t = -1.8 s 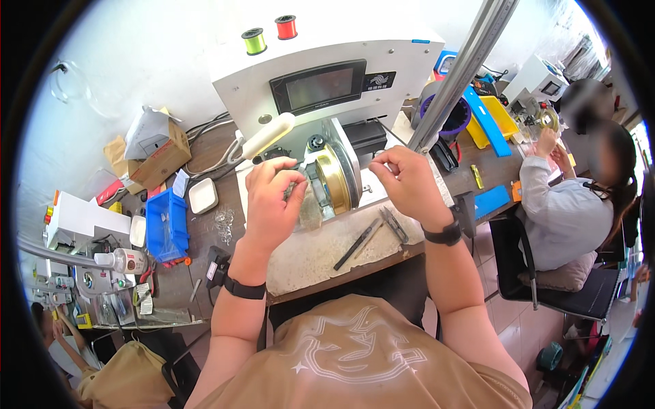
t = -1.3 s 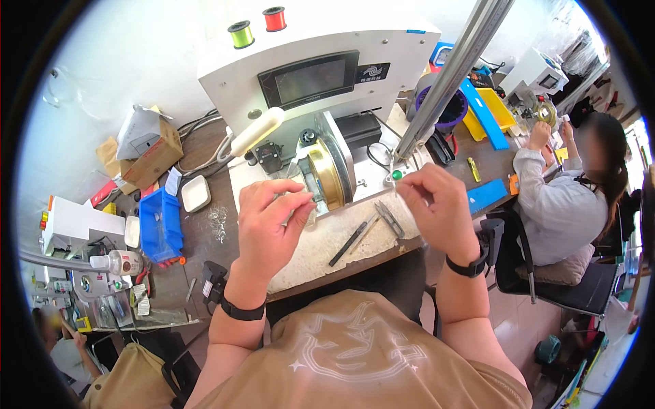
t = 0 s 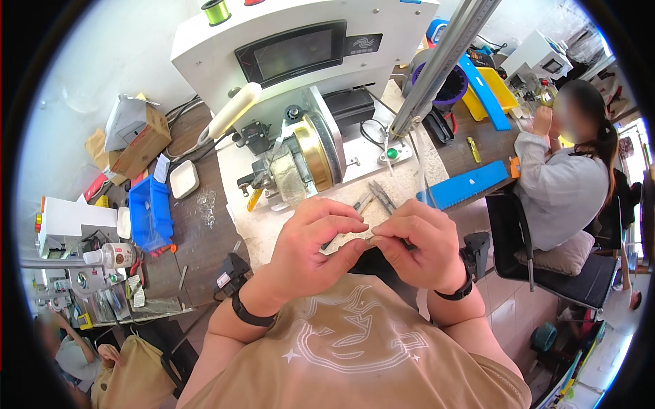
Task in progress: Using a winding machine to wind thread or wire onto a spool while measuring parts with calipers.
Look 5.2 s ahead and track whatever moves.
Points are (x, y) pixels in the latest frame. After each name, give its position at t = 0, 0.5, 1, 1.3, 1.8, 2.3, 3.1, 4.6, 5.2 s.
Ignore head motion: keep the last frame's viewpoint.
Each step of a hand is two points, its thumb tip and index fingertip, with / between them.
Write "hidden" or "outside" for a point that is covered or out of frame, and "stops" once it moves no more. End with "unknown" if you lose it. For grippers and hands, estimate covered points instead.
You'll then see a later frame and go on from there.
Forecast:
thin clear fishing line with hooks: (368, 238) (371, 241) (367, 238) (365, 235) (360, 230) (365, 231) (375, 223) (426, 128) hidden
left hand: (360, 240)/(359, 228) (358, 243)/(359, 233) (356, 239)/(356, 230) (354, 237)/(355, 227) (352, 232)/(353, 226) (355, 235)/(354, 227) (361, 231)/(362, 220) (338, 228)/(340, 231) (236, 259)/(234, 258)
right hand: (376, 237)/(380, 231) (380, 238)/(385, 234) (378, 238)/(382, 234) (374, 237)/(378, 233) (369, 235)/(372, 232) (375, 235)/(377, 232) (383, 218)/(381, 219) (430, 126)/(426, 136) unknown

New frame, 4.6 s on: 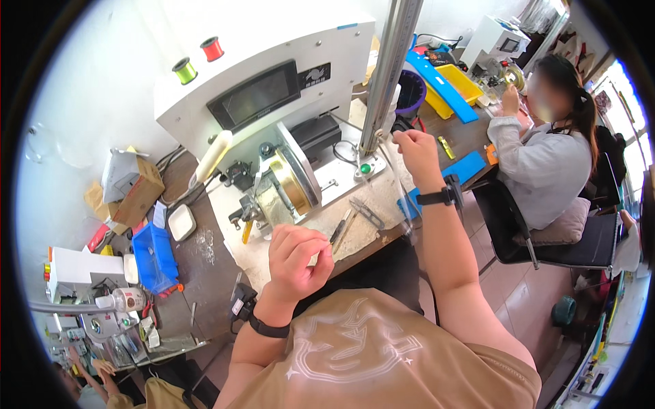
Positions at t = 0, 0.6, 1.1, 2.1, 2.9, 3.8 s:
thin clear fishing line with hooks: (393, 138) hidden hidden (272, 254) (282, 264) (289, 271)
left hand: (323, 245)/(324, 247) (237, 286)/(235, 285) (216, 291)/(213, 290) (250, 260)/(239, 260) (277, 262)/(267, 265) (290, 275)/(278, 267)

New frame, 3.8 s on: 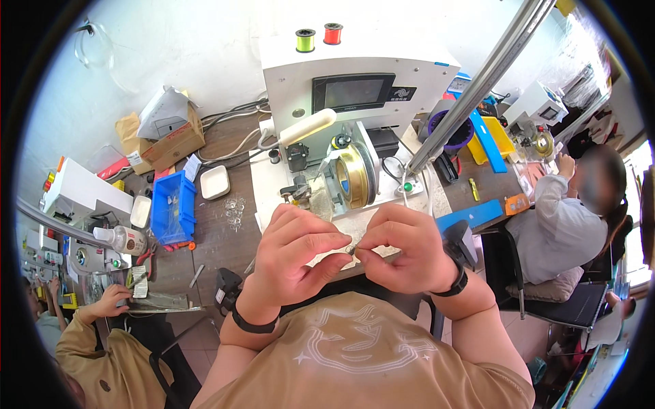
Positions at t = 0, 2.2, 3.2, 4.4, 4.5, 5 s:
thin clear fishing line with hooks: (352, 249) (356, 260) (352, 257) (431, 197) (439, 194) (439, 189)
left hand: (350, 254)/(346, 243) (357, 265)/(352, 259) (352, 260)/(347, 254) (335, 252)/(331, 248) (335, 251)/(329, 247) (325, 253)/(320, 243)
right hand: (363, 252)/(366, 250) (361, 265)/(361, 265) (360, 260)/(358, 260) (439, 198)/(436, 204) (445, 194)/(441, 200) (447, 188)/(443, 194)

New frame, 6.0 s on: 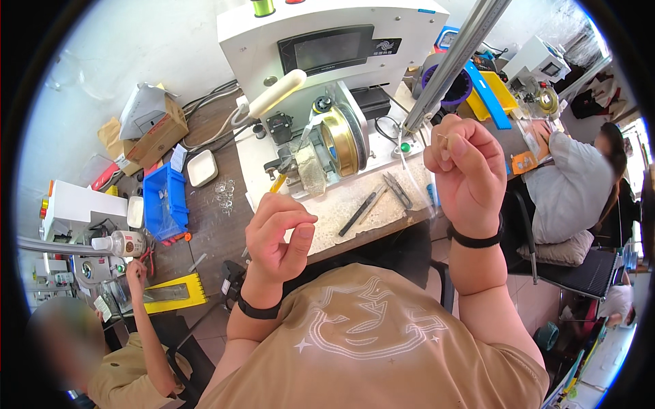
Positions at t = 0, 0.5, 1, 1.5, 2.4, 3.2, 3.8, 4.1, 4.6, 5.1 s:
thin clear fishing line with hooks: (444, 143) (465, 127) (515, 95) (593, 167) (533, 198) (496, 193) (484, 192) stops
left hand: (311, 224)/(308, 219) (301, 224)/(297, 215) (283, 216)/(285, 209) (289, 202)/(292, 201) (419, 221)/(421, 214) (447, 202)/(452, 181) (465, 206)/(468, 187) (465, 211)/(468, 193) (479, 212)/(479, 185) (477, 211)/(481, 187)
right hand: (457, 141)/(450, 147) (479, 126)/(470, 134) (530, 99)/(521, 105) (594, 169)/(589, 170) (536, 198)/(533, 198) (499, 193)/(497, 196) (487, 192)/(484, 194) (486, 190)/(483, 193) stops

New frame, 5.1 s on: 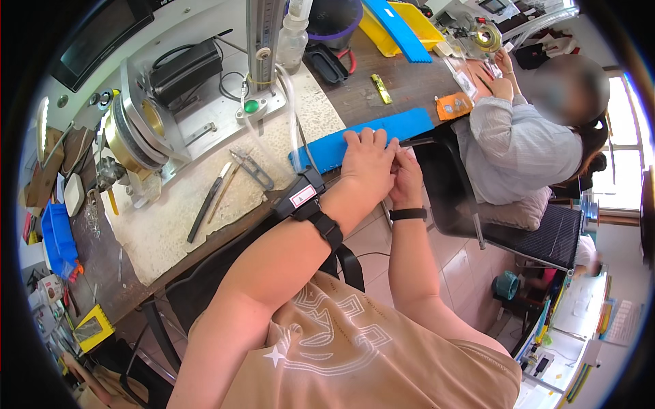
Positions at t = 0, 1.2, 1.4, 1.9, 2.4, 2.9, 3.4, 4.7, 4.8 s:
thin clear fishing line with hooks: (398, 148) (383, 150) (381, 149) (382, 150) (382, 151) (382, 151) hidden hidden hidden
left hand: (388, 173)/(392, 140) (356, 163)/(365, 147) (355, 163)/(365, 148) unknown
right hand: (396, 147)/(390, 146) (383, 153)/(384, 150) (380, 153)/(381, 149) (381, 156)/(381, 150) (382, 157)/(381, 151) (382, 156)/(382, 151) (390, 160)/(392, 153) (161, 353)/(122, 308) (141, 297)/(117, 266)

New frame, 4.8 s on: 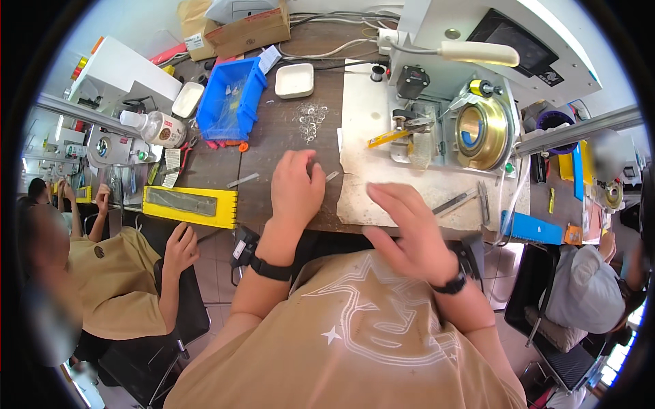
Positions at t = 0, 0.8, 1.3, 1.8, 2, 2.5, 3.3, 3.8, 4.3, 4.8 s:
small silver fishing hook: hidden (308, 151) (308, 148) (311, 160) (337, 166) (406, 159) (425, 122) stops
left hand: (319, 167)/(316, 156) (300, 151)/(301, 146) (303, 153)/(306, 148) (308, 157)/(308, 155) (333, 165)/(333, 164) (398, 157)/(396, 154) (407, 124)/(411, 111) (405, 104)/(401, 103) (366, 121)/(363, 118) (381, 156)/(374, 136)
right hand: (374, 235)/(376, 194) (322, 174)/(316, 156) (322, 172)/(316, 152) (317, 172)/(318, 162) (344, 169)/(349, 166) (417, 152)/(413, 154) (437, 123)/(426, 126) (436, 122)/(426, 125) (425, 122)/(421, 126) (432, 125)/(421, 125)

